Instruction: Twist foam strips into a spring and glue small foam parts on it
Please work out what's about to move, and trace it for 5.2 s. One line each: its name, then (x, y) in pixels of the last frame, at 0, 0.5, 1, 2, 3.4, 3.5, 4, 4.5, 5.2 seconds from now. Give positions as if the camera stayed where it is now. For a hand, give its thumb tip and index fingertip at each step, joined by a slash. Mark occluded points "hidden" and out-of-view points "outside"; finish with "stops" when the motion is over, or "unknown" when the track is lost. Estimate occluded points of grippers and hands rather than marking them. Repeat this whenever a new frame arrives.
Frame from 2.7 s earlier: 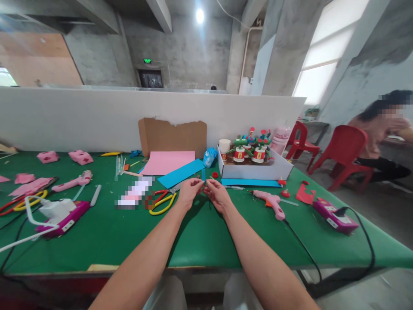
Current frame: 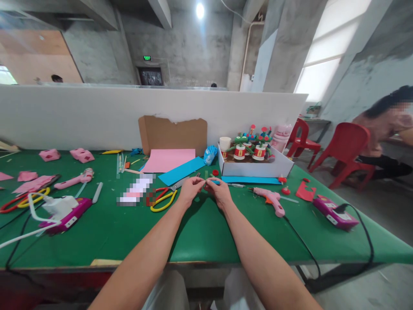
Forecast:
left hand: (209, 181)/(205, 182) (209, 181)/(205, 181) (206, 178)/(202, 180) (207, 182)/(203, 182) (207, 178)/(203, 181) (207, 178)/(203, 182) (207, 177)/(202, 180) (206, 178)/(201, 179) (201, 171)/(201, 177)
right hand: (205, 180)/(208, 180) (206, 179)/(208, 180) (211, 173)/(208, 177) (204, 179)/(206, 179) (203, 180)/(205, 179) (203, 180)/(205, 179) (203, 181)/(203, 180) (201, 183)/(201, 182) (205, 179)/(208, 178)

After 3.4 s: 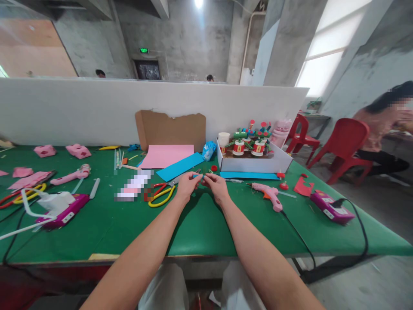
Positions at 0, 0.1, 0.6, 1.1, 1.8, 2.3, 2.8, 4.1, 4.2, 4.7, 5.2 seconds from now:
left hand: (205, 174)/(202, 177) (205, 173)/(201, 177) (205, 173)/(201, 175) (204, 173)/(199, 175) (200, 167)/(199, 173) (204, 173)/(200, 178) (204, 174)/(201, 175) stops

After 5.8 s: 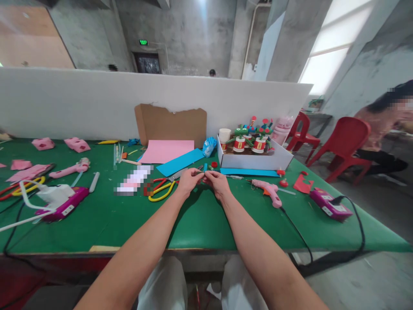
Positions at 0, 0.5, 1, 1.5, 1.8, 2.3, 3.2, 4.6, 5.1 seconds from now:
right hand: (203, 172)/(204, 173) (201, 174)/(203, 172) (201, 172)/(205, 173) (206, 168)/(210, 170) (202, 172)/(205, 172) (203, 172)/(205, 172) (215, 165)/(212, 174) (204, 171)/(208, 172) (204, 171)/(207, 172)

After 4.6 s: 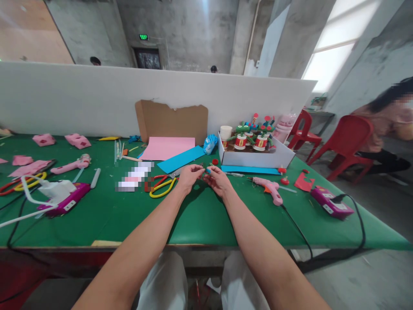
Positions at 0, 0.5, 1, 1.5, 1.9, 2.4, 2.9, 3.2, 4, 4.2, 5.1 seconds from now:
right hand: (205, 168)/(209, 169) (205, 168)/(208, 170) (204, 170)/(206, 168) (206, 170)/(205, 171) (207, 170)/(206, 173) (211, 161)/(210, 167) (205, 167)/(207, 168) (205, 168)/(207, 168) (203, 169)/(207, 168) stops

